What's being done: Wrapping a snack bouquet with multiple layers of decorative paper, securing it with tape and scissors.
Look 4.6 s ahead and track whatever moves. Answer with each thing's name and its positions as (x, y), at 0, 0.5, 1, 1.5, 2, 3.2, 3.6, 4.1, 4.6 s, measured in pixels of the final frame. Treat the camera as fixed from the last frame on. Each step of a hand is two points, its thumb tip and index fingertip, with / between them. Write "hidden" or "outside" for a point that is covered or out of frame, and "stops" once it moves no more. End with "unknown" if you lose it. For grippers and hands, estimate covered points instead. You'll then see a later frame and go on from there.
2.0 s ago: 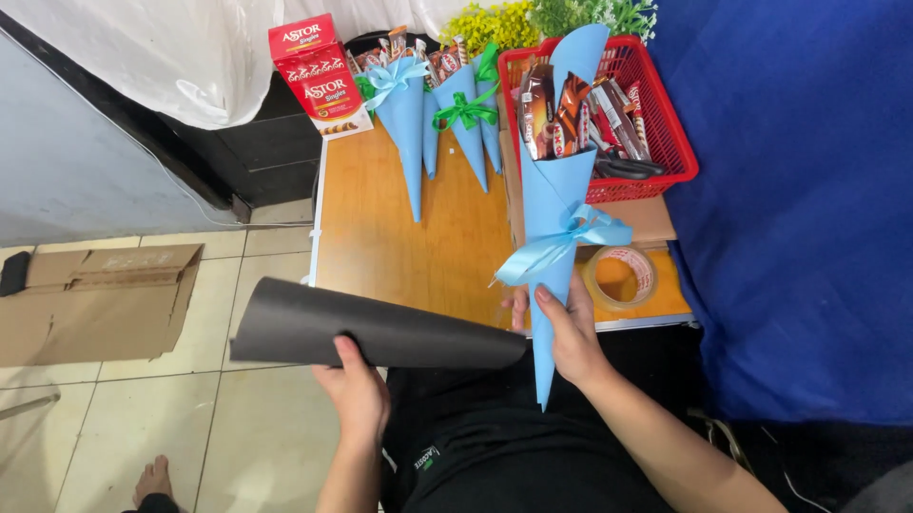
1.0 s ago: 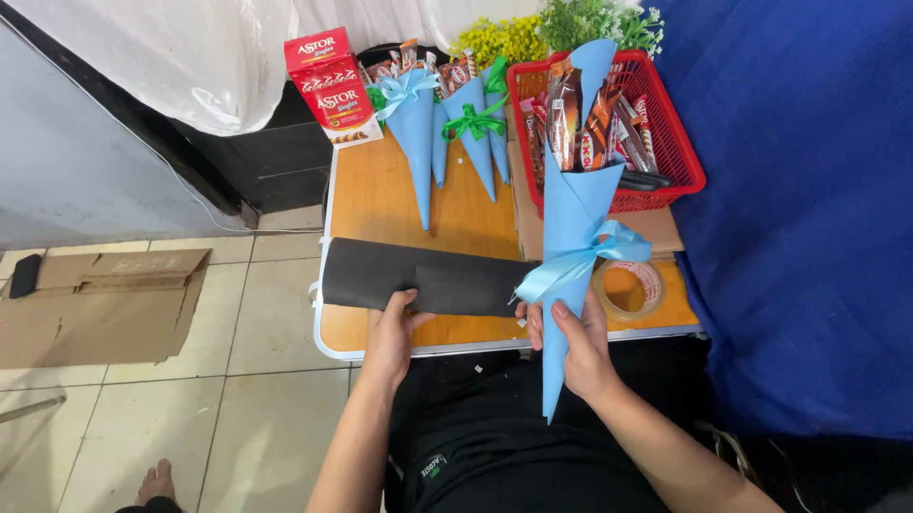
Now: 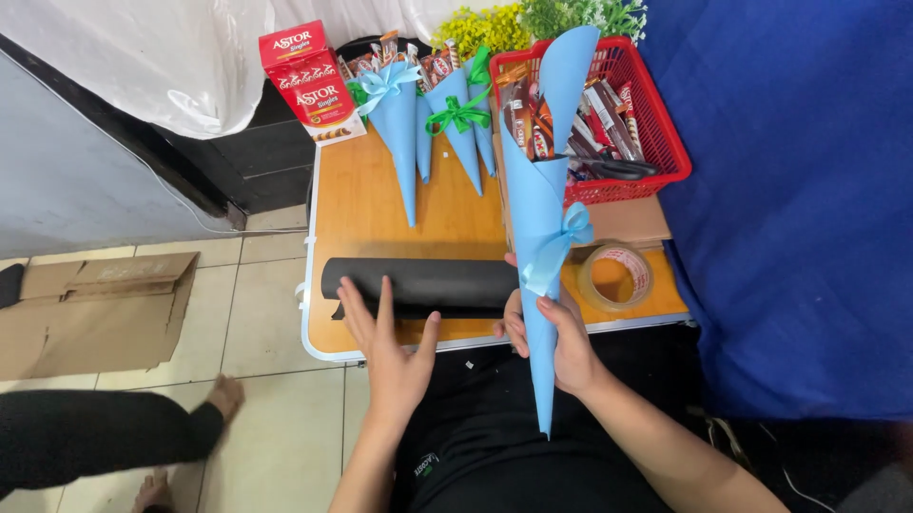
blue snack bouquet with blue ribbon: (539, 245) (494, 258) (446, 280) (414, 252) (428, 229) (407, 256) (410, 263) stops
roll of clear tape: (615, 276) (615, 276) (615, 276) (615, 276) (615, 276) (615, 276) (607, 272) (596, 265) (513, 321)
left hand: (436, 317)/(387, 278) (446, 318)/(447, 302) (481, 335)/(479, 320) (460, 312)/(431, 282) (430, 315)/(410, 283) (410, 311)/(405, 319) (407, 306)/(403, 317) (385, 309)/(383, 319) (475, 361)/(468, 333)
right hand: (541, 295)/(508, 289) (519, 320)/(491, 293) (494, 338)/(479, 266) (463, 340)/(459, 285) (466, 287)/(476, 254) (467, 305)/(454, 259) (556, 276)/(548, 264) (601, 311)/(604, 301) (503, 376)/(526, 370)

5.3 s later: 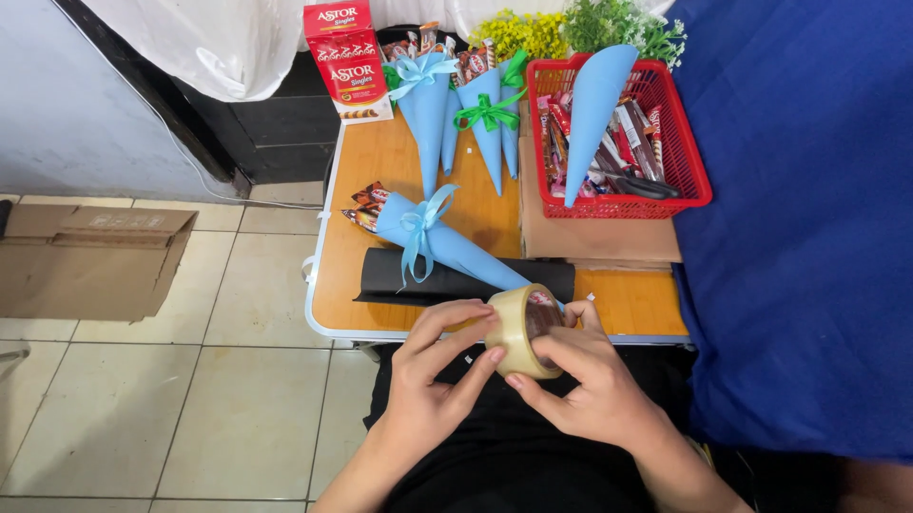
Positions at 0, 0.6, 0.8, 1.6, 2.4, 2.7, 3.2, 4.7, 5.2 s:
roll of clear tape: (525, 331) (509, 343) (507, 349) (503, 350) (505, 348) (500, 354) (480, 368) (493, 378) (492, 380)
left hand: (498, 348)/(497, 324) (473, 338)/(477, 339) (467, 339)/(472, 340) (469, 342)/(472, 338) (476, 346)/(483, 336) (465, 343)/(468, 341) (456, 343)/(456, 348) (482, 343)/(481, 344) (479, 352)/(483, 350)
right hand: (511, 374)/(544, 375) (495, 383)/(508, 372) (491, 386)/(509, 378) (487, 382)/(508, 379) (490, 384)/(503, 371) (488, 389)/(503, 377) (479, 397)/(479, 383) (488, 351)/(481, 344) (490, 351)/(483, 344)

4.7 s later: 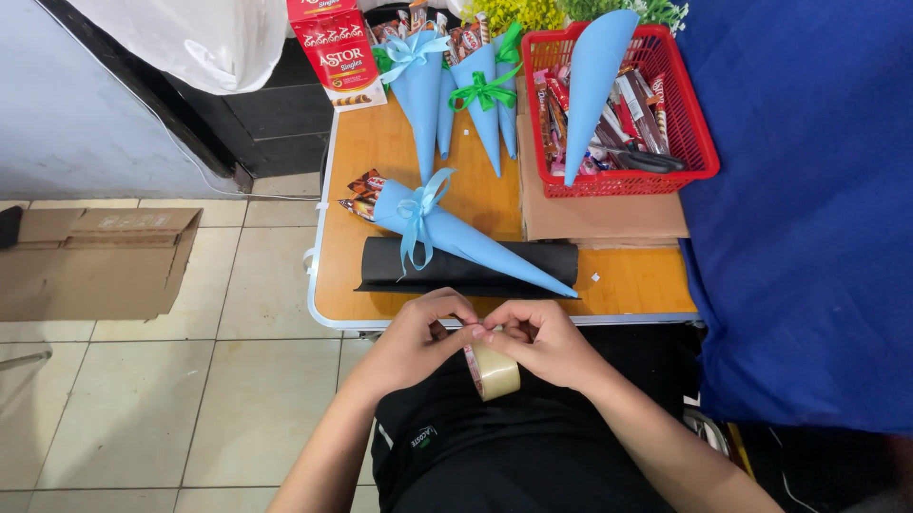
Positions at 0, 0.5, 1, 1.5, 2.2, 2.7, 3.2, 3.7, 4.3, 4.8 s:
roll of clear tape: (492, 366) (492, 369) (486, 369) (483, 367) (483, 359) stops
black-handled scissors: (638, 158) (638, 158) (638, 158) (626, 160) (705, 162) (612, 306) (591, 326) (570, 330) (544, 326) (535, 325)
right hand: (487, 339)/(480, 332) (489, 339)/(482, 332) (660, 151)/(641, 141) (655, 151)/(632, 145) (727, 206)/(730, 146) (628, 333)/(608, 306) (628, 357)/(601, 315) (605, 363)/(584, 318) (577, 349)/(568, 322) (557, 351)/(540, 317)

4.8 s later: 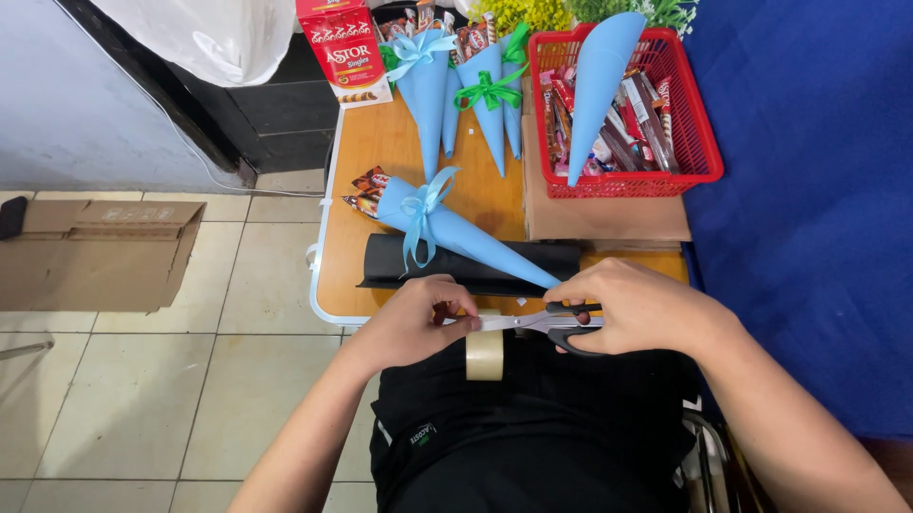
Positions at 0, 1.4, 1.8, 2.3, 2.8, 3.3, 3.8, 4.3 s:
black-handled scissors: (538, 323) (670, 267) (664, 285) (619, 227) (613, 218) stops
left hand: (473, 324)/(479, 322) (449, 309)/(451, 311) (449, 310)/(451, 308) (463, 310)/(463, 311) (480, 326)/(481, 335) (508, 341)/(511, 349) (507, 347)/(506, 333) (486, 327)/(484, 324)
right hand: (559, 349)/(543, 316) (691, 307)/(689, 267) (693, 319)/(687, 283) (657, 247)/(641, 207) (608, 239)/(600, 231) (518, 342)/(509, 337) (518, 322)/(518, 335) (526, 314)/(509, 323)

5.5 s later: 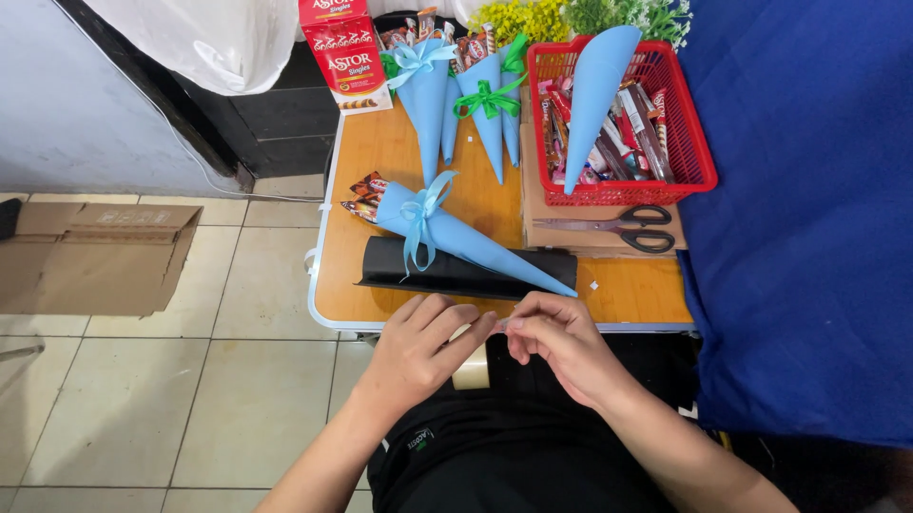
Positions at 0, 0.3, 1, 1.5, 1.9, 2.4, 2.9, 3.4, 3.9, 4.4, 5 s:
blue snack bouquet with blue ribbon: (447, 234) (447, 234) (447, 234) (447, 234) (440, 233) (440, 229) (404, 208) (375, 248) (370, 254) (385, 250) (398, 257)
left hand: (491, 320)/(487, 322) (498, 327)/(491, 300) (489, 318)/(496, 321) (468, 318)/(471, 320) (443, 315)/(443, 314) (437, 306)/(436, 303) (464, 299)/(445, 251) (445, 295)/(441, 258) (448, 281)/(420, 246) (434, 266)/(420, 236) (441, 271)/(432, 233)
right hand: (510, 320)/(505, 335) (512, 322)/(502, 333) (507, 321)/(496, 308) (514, 292)/(506, 295) (505, 286)/(510, 221) (513, 276)/(515, 226) (515, 296)/(526, 245) (510, 327)/(505, 279) (498, 339)/(511, 302) (491, 344)/(507, 317) (480, 356)/(504, 320)

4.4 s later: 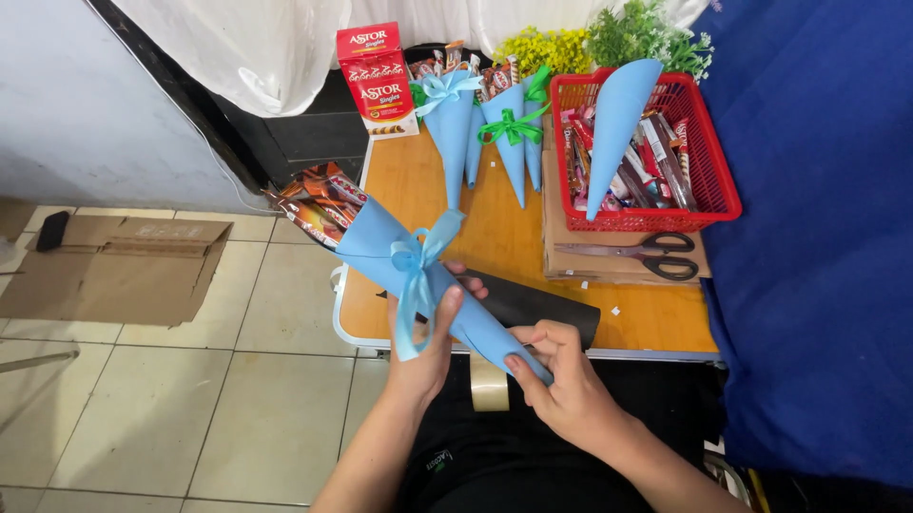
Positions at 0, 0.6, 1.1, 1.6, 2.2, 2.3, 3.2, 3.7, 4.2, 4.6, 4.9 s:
blue snack bouquet with blue ribbon: (411, 272) (422, 280) (422, 281) (438, 291) (433, 291) (431, 286) (427, 300) stops
left hand: (459, 289)/(446, 259) (466, 294)/(457, 257) (474, 290)/(478, 289) (492, 351)/(461, 284) (492, 337)/(419, 272) (492, 335)/(417, 275) (500, 342)/(410, 282) (502, 344)/(434, 290) (502, 354)/(447, 298) (510, 362)/(477, 308) (507, 353)/(458, 302)
right hand: (513, 367)/(529, 341) (502, 379)/(526, 343) (486, 363)/(530, 327) (504, 366)/(547, 326) (532, 345)/(524, 336) (533, 345)/(519, 340) (518, 339)/(519, 338) (517, 338)/(519, 330) (515, 356)/(511, 326) (522, 342)/(512, 323) (515, 348)/(510, 321)

